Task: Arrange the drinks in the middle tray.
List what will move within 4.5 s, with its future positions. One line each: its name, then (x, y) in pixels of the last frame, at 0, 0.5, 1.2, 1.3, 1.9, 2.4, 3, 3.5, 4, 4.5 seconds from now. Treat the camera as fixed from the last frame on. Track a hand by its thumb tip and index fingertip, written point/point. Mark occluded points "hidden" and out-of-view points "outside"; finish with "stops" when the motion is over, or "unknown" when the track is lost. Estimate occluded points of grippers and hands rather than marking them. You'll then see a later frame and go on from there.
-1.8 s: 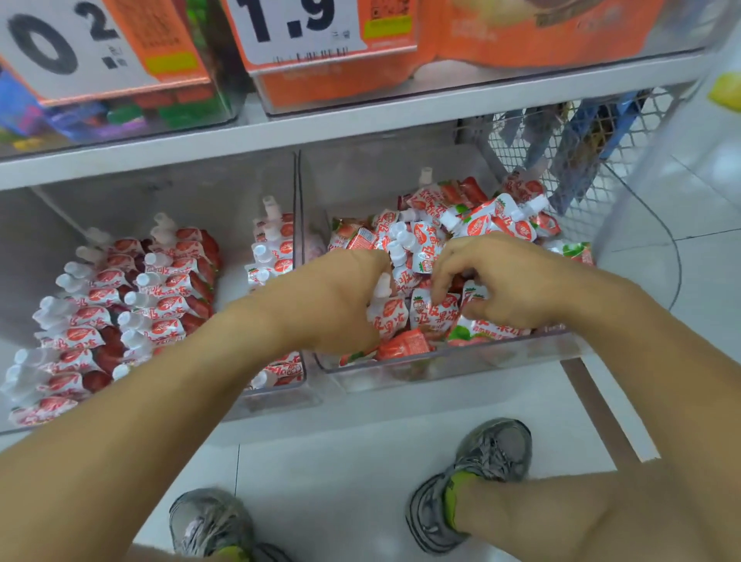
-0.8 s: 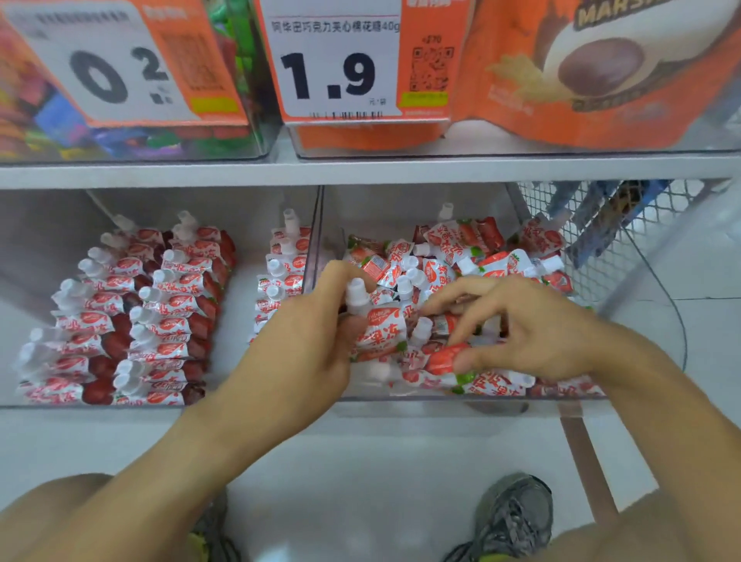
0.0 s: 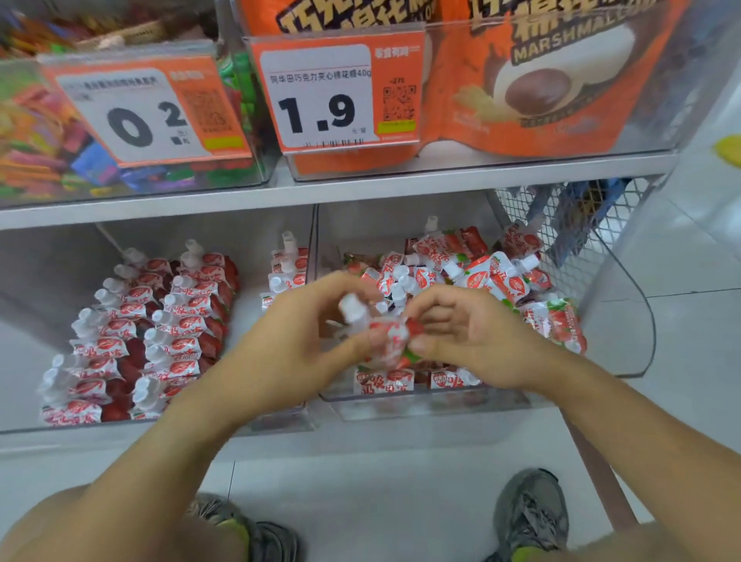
red and white jelly drink pouch: (368, 342) (366, 324) hidden hidden hidden hidden hidden hidden hidden hidden
red and white jelly drink pouch: (390, 340) (385, 324) hidden hidden hidden hidden hidden hidden hidden hidden
red and white jelly drink pouch: hidden (430, 338) (435, 282) (404, 314) (357, 327) (360, 339) (344, 330) (374, 334) hidden hidden
red and white jelly drink pouch: hidden hidden hidden hidden hidden hidden hidden hidden (370, 313) (386, 290)
left hand: (388, 337)/(385, 303) (376, 323)/(370, 307) (384, 361)/(403, 344) (393, 360)/(407, 345) (368, 346)/(362, 287) (358, 331)/(356, 318) (359, 320)/(363, 301) (385, 334)/(376, 330) (358, 377)/(369, 358) (358, 374)/(363, 354)
right hand: (411, 349)/(404, 323) (413, 351)/(416, 341) (446, 266)/(446, 257) (404, 299)/(401, 288) (359, 314)/(364, 309) (371, 356)/(390, 336) (335, 376)/(334, 363) (386, 362)/(384, 358) (393, 332)/(368, 289) (393, 302)/(400, 287)

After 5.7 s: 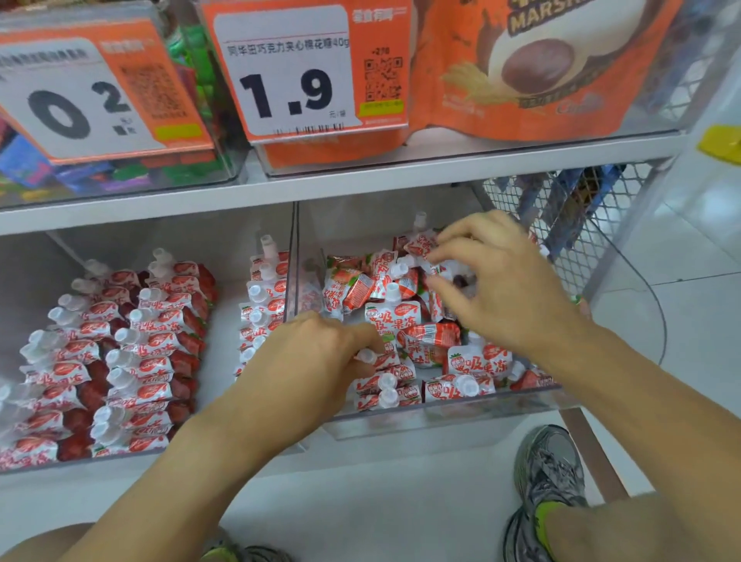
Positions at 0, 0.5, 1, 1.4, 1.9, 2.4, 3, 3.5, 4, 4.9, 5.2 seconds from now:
red and white jelly drink pouch: (380, 357) (379, 354) (379, 349) (372, 343) (384, 337) (379, 351) (379, 351) (379, 351) (379, 351) (350, 352) (349, 356)
red and white jelly drink pouch: (394, 315) (405, 272) (499, 258) (500, 251) stops
red and white jelly drink pouch: hidden hidden (452, 299) (455, 289) (423, 300) (394, 304) (358, 324) (374, 335) (371, 319) (347, 313) (331, 325)
left hand: (371, 366)/(378, 351) (372, 362)/(378, 347) (372, 341)/(381, 322) (362, 322)/(375, 306) (362, 321)/(385, 305) (375, 341)/(385, 305) (314, 332)/(303, 280) (318, 329)/(296, 269) (327, 336)/(297, 277) (315, 333)/(300, 293) (317, 333)/(299, 296)
right hand: (431, 274)/(433, 261) (417, 246)/(421, 249) (526, 241)/(530, 237) (404, 344)/(404, 327) (425, 280)/(432, 271) (387, 308)/(392, 301) (338, 354)/(336, 307) (368, 357)/(357, 326) (404, 370)/(387, 340) (370, 402)/(361, 280) (377, 394)/(348, 312)

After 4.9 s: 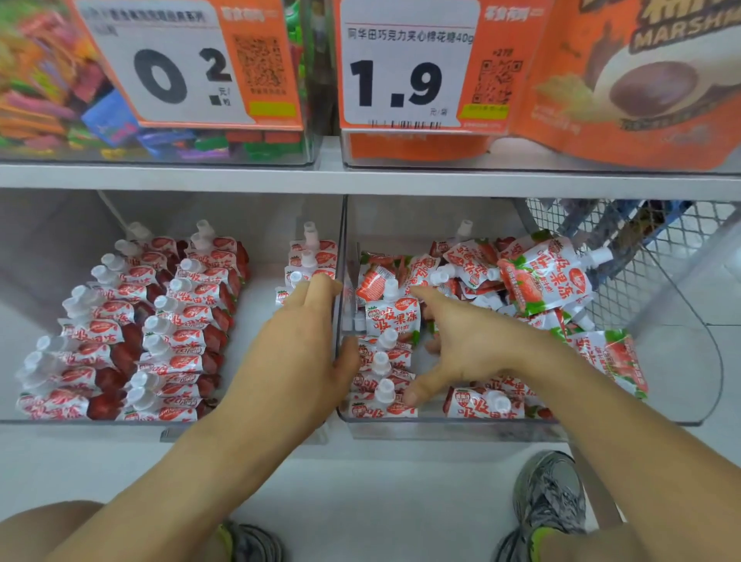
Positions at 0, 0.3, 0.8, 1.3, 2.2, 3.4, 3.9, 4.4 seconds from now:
red and white jelly drink pouch: (393, 315) (379, 326) (386, 332) stops
red and white jelly drink pouch: (375, 285) (375, 285) (379, 286) (381, 255) (381, 298) (388, 304) stops
red and white jelly drink pouch: hidden hidden hidden hidden hidden (430, 250) (391, 290) (393, 281)
left hand: (358, 331)/(349, 288) (361, 331)/(349, 292) (362, 330)/(352, 296) (370, 328)/(351, 287) (371, 309)/(359, 272) (376, 318)/(381, 310) (396, 318)/(409, 254) (404, 325)/(404, 290)
right hand: (402, 407)/(401, 281) (409, 401)/(385, 312) (404, 280)/(377, 259) (392, 267)/(397, 245) (383, 303)/(382, 289) (450, 241)/(452, 244) (416, 299)/(382, 282) (372, 276)/(379, 246)

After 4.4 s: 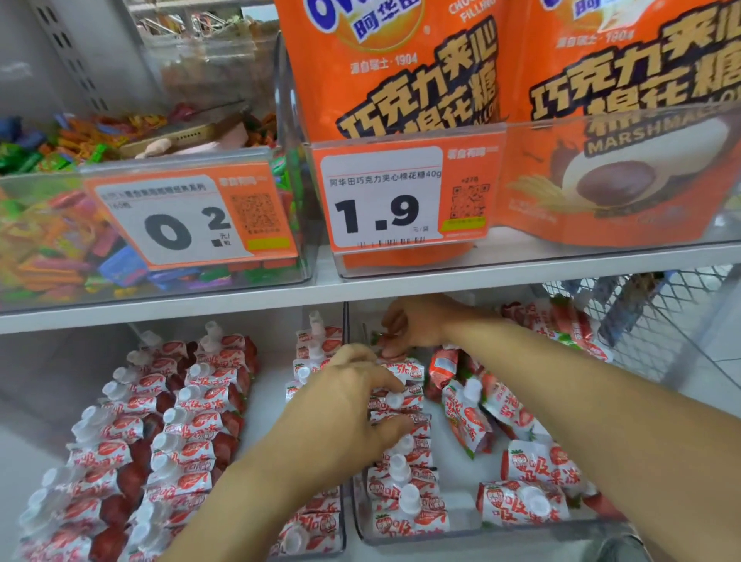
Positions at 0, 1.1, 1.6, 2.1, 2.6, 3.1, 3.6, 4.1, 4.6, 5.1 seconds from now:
red and white jelly drink pouch: (401, 373) (383, 388) (383, 388) (383, 388) (383, 388) hidden hidden hidden hidden hidden
red and white jelly drink pouch: (382, 340) (385, 348) (380, 354) (383, 362) (388, 367) (394, 370) stops
red and white jelly drink pouch: (467, 417) (467, 417) (467, 417) (467, 417) (467, 417) (462, 442) (512, 384) (390, 348) (381, 351) (383, 356)
left hand: (419, 419)/(414, 378) (369, 405)/(357, 331) (371, 403)/(358, 329) (369, 406)/(363, 338) (372, 409)/(355, 335) (399, 416)/(391, 364) (386, 374)/(372, 339) (358, 375)/(361, 329) (358, 375)/(358, 324) (359, 372)/(356, 321)
right hand: (381, 358)/(384, 324) (396, 363)/(385, 324) (389, 363)/(367, 340) (375, 365)/(381, 364) (361, 359)/(375, 374) (440, 471)/(435, 398) (508, 345)/(511, 352) (393, 333)/(385, 332) (394, 345)/(388, 354) (462, 358)/(459, 345)

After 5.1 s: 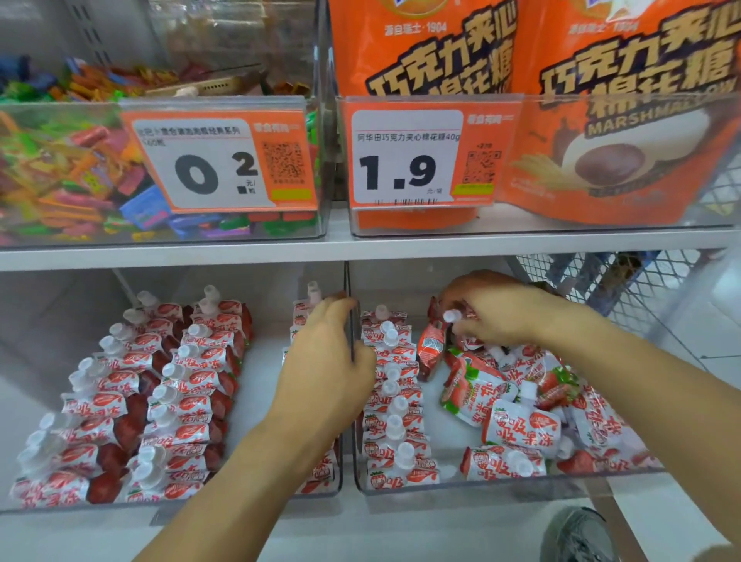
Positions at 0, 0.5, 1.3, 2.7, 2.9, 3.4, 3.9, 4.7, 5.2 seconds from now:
red and white jelly drink pouch: (465, 327) (411, 278) (379, 303) (377, 297) (389, 293) (378, 301) stops
right hand: (453, 332)/(451, 320) (429, 282)/(404, 260) (376, 323)/(395, 309) (375, 302)/(385, 308) (388, 295)/(403, 311) (381, 279)/(377, 276) (388, 287)/(379, 284) (373, 324)/(381, 304) (375, 285)/(409, 311)

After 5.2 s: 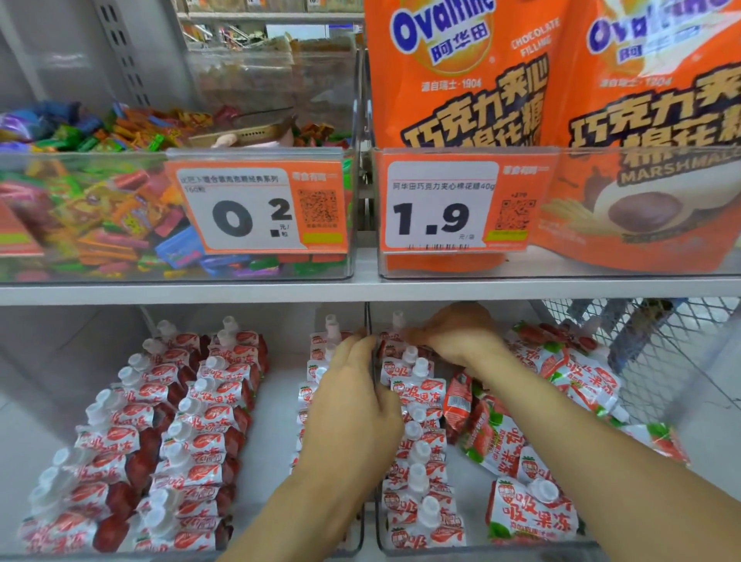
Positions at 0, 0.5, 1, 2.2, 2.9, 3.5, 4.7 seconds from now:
red and white jelly drink pouch: (397, 342) (405, 336) (414, 340) stops
red and white jelly drink pouch: (531, 511) (531, 511) (531, 511) (545, 517) (540, 452) (541, 478) (542, 527)
red and white jelly drink pouch: hidden hidden hidden hidden (577, 497) (592, 424) (540, 498)
red and white jelly drink pouch: hidden hidden hidden hidden hidden (531, 425) (510, 431)
left hand: (378, 377)/(386, 324) (377, 368)/(380, 316) (377, 371)/(377, 318) (416, 390)/(421, 337) (528, 447)/(513, 427) (521, 480)/(528, 449) (565, 533)/(538, 484)
right hand: (393, 319)/(427, 346) (382, 338)/(398, 343) (400, 366)/(418, 377) (520, 487)/(519, 468) (570, 460)/(556, 410) (571, 418)/(593, 399) (539, 435)/(517, 410)

